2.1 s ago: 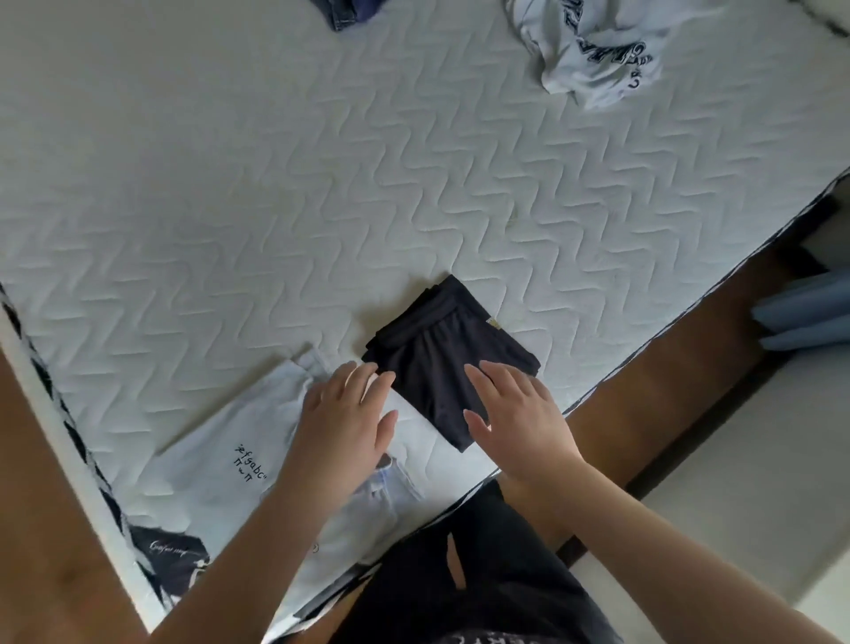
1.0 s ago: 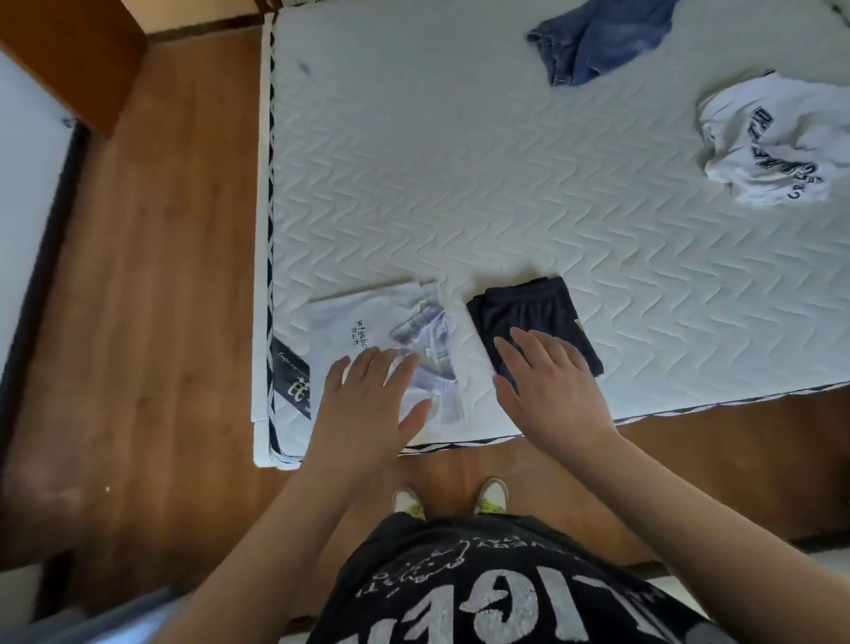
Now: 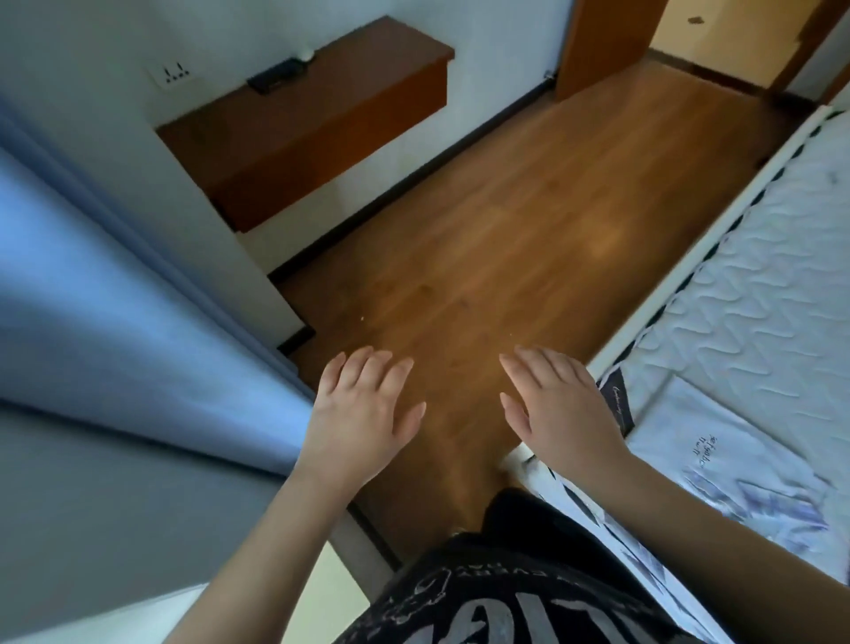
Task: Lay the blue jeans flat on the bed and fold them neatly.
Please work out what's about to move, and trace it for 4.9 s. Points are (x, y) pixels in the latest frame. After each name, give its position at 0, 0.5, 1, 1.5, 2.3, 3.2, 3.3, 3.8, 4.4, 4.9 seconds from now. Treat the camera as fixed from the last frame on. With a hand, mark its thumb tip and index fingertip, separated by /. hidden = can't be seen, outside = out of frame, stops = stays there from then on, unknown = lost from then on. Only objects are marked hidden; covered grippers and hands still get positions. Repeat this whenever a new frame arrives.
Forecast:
left hand: (418, 404)/(399, 368) (387, 307)/(374, 286) (418, 212)/(416, 199) (457, 136)/(461, 128) (641, 23)/(651, 21) outside outside outside outside outside
right hand: (510, 393)/(512, 364) (443, 304)/(450, 293) (455, 223)/(468, 209) (495, 139)/(511, 131) (662, 58)/(675, 63) outside outside outside outside outside

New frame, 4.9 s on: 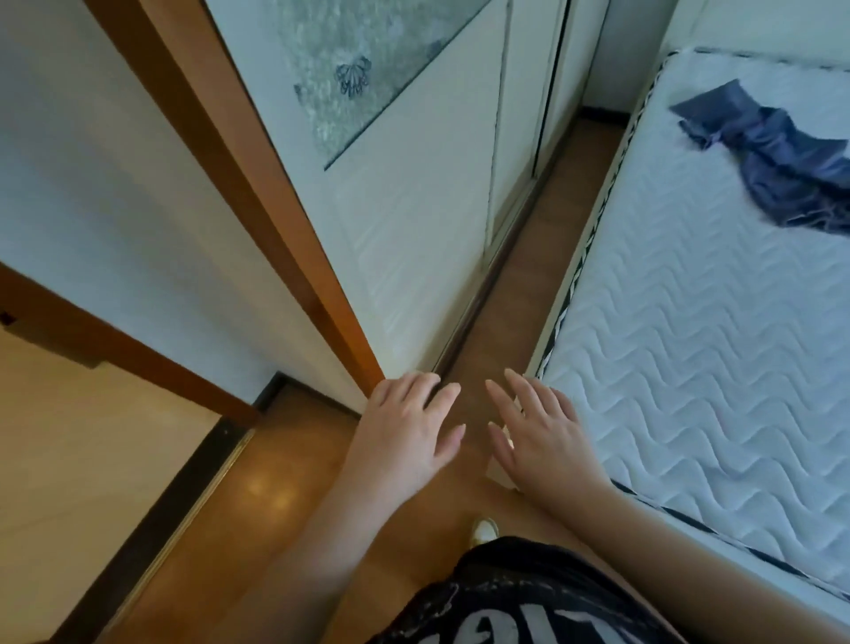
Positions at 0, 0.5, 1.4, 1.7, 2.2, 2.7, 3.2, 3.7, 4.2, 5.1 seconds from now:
left hand: (464, 423)/(452, 387) (436, 313)/(435, 296) (525, 204)/(520, 188) (579, 150)/(578, 138) (671, 87)/(676, 79) (763, 55)/(781, 53) (753, 67)/(772, 67) (761, 50)/(781, 51) (774, 38)/(799, 39) (824, 122)/(847, 127)
right hand: (496, 428)/(498, 387) (493, 310)/(501, 290) (568, 204)/(575, 192) (623, 163)/(629, 151) (683, 126)/(698, 111) (757, 92)/(788, 83) (784, 72)/(819, 67) (769, 69)/(795, 75) (779, 55)/(808, 61) (818, 156)/(843, 168)

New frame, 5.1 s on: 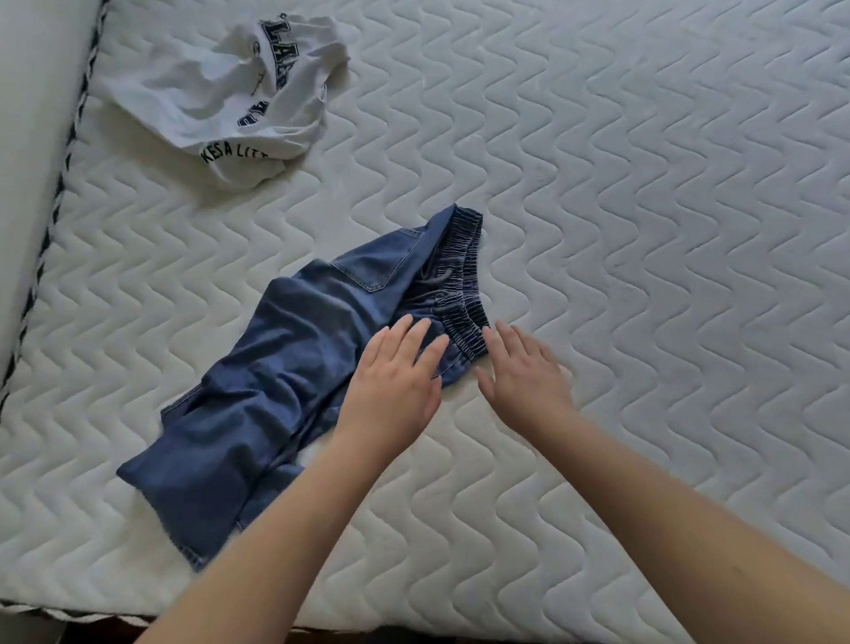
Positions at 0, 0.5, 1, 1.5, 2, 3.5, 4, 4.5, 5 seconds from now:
blue jeans: (299, 359) (299, 359) (299, 359) (299, 359) (310, 351) outside outside hidden hidden
left hand: (431, 380)/(434, 339) (454, 281)/(457, 257) (470, 269)/(467, 204) (437, 287)/(423, 279) (435, 340)/(417, 335) unknown
right hand: (478, 363)/(487, 321) (461, 330)/(473, 301) (465, 336)/(474, 301) (463, 337)/(474, 303) (458, 335)/(467, 315) outside unknown

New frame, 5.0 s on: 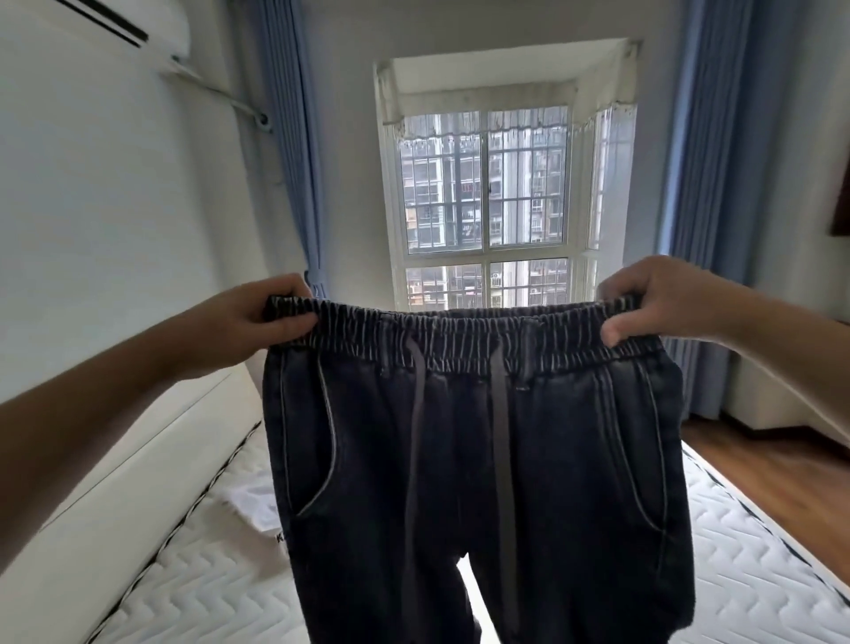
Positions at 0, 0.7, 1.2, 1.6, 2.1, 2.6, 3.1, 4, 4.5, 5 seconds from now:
blue jeans: (471, 478) (490, 443) (488, 445) (465, 467) (407, 482) (400, 509) (398, 526) (456, 585) (548, 562) (571, 544)
left hand: (315, 325)/(304, 325) (326, 297)/(314, 307) (386, 309)/(379, 321) (444, 341)/(431, 357) (374, 336)/(374, 360) (373, 380)/(362, 380) (363, 433)/(343, 393) (443, 456)/(455, 410) (531, 432)/(533, 389) (540, 406)/(549, 363)
right hand: (593, 340)/(621, 333) (628, 300)/(620, 304) (567, 290)/(579, 312) (472, 341)/(497, 362) (432, 400)/(408, 363) (467, 378)/(465, 356) (439, 411)/(452, 384) (495, 456)/(493, 420) (607, 551)/(571, 592) (628, 535)/(606, 583)

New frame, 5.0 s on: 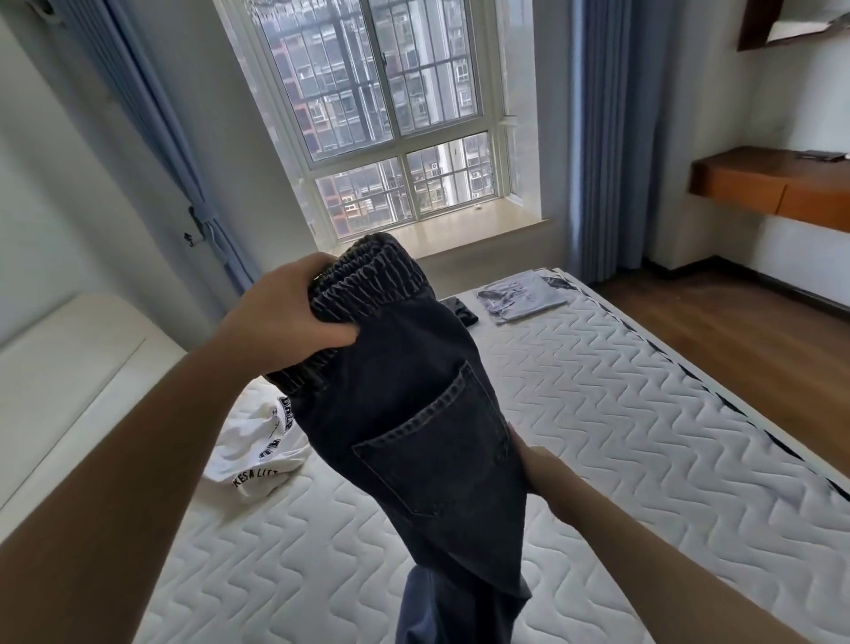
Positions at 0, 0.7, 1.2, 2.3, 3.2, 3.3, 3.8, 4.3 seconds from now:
blue jeans: (432, 451) (439, 440) (449, 436) (358, 484) (539, 367) (572, 350) (658, 430) (604, 579)
left hand: (357, 331)/(358, 280) (371, 316)/(372, 264) (328, 328)/(332, 279) (221, 358)/(227, 310) (357, 335)/(340, 292) (396, 347)/(377, 310) (489, 483)/(480, 449) outside
right hand: (503, 420)/(495, 462) (490, 419)/(467, 433) (546, 413)/(539, 424) (438, 458)/(415, 462) (642, 255)/(619, 270) (687, 231)/(661, 248) (731, 277)/(719, 295) (607, 513)/(607, 528)

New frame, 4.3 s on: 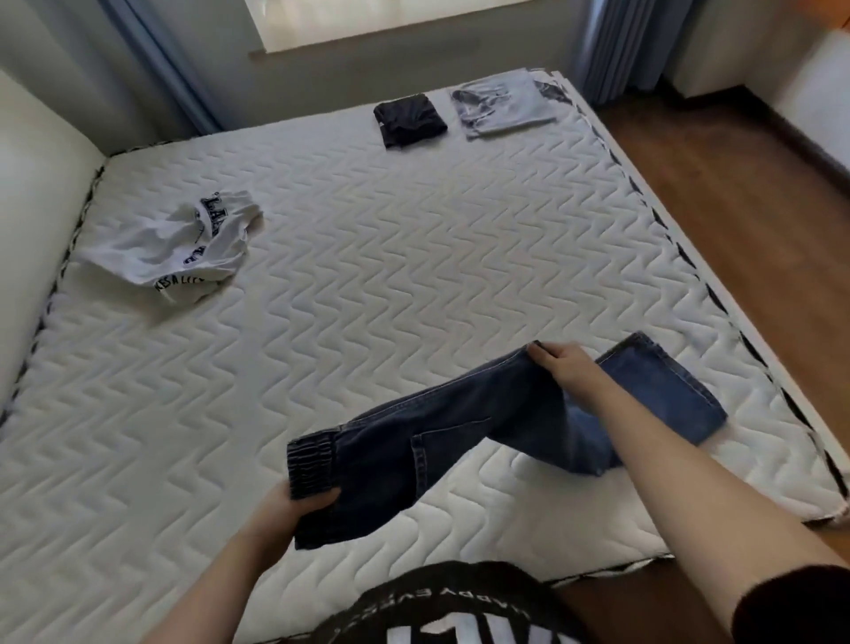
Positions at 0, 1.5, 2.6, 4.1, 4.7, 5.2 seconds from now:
blue jeans: (505, 405) (250, 510) (311, 483) (349, 505) (361, 497) (383, 513)
left hand: (344, 496)/(339, 472) (86, 567)/(74, 562) (332, 495)/(338, 482) (332, 441)/(359, 465) (203, 497)/(226, 480) (325, 472)/(338, 456)
right hand: (525, 349)/(521, 362) (246, 440)/(255, 421) (459, 484)/(462, 475) (335, 501)/(320, 486) (311, 497)/(307, 485) (405, 487)/(410, 468)

